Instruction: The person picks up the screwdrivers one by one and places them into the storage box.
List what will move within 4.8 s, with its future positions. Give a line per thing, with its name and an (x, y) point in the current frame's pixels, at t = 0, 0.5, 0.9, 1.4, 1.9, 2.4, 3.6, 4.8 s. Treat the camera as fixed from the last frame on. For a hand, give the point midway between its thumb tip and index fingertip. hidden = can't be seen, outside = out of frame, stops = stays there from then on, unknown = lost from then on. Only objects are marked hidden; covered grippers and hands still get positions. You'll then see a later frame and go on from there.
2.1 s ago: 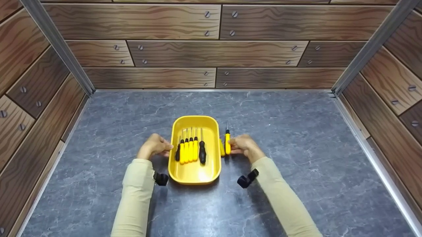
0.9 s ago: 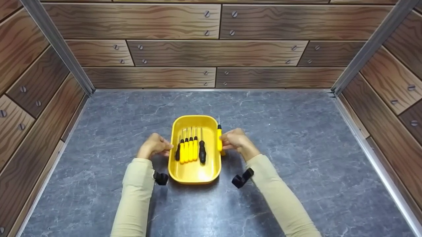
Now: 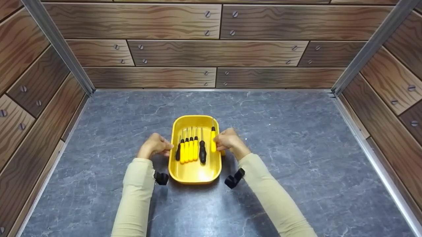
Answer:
yellow screwdriver with black collar: (213, 136) (209, 138) (208, 140) (207, 143) (208, 147) stops
right hand: (220, 144) (219, 144) (219, 143) (214, 144) (212, 145) (213, 145) (222, 141) (230, 146)

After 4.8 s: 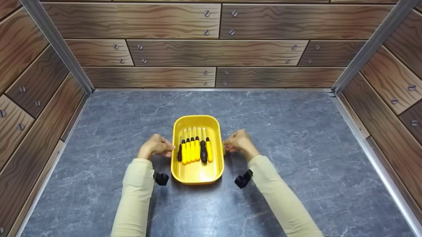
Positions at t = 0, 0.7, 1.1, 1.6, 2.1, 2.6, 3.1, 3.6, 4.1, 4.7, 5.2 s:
long yellow-handled screwdriver: (224, 145) (224, 145) (224, 145) (224, 145) (223, 146) (223, 146) (223, 145) (223, 142) (224, 140) (226, 139) (227, 137)

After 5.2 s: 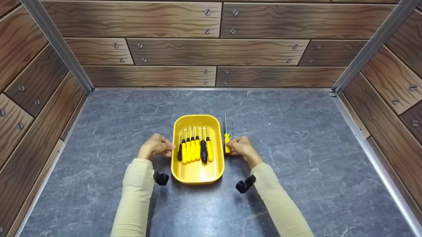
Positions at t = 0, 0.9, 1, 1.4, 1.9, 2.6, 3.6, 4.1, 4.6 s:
long yellow-handled screwdriver: (227, 136) (225, 133) (225, 133) (222, 135) (214, 139) (204, 142) (198, 144) stops
right hand: (232, 148) (232, 146) (231, 146) (229, 147) (222, 152) (214, 154) (207, 157) stops

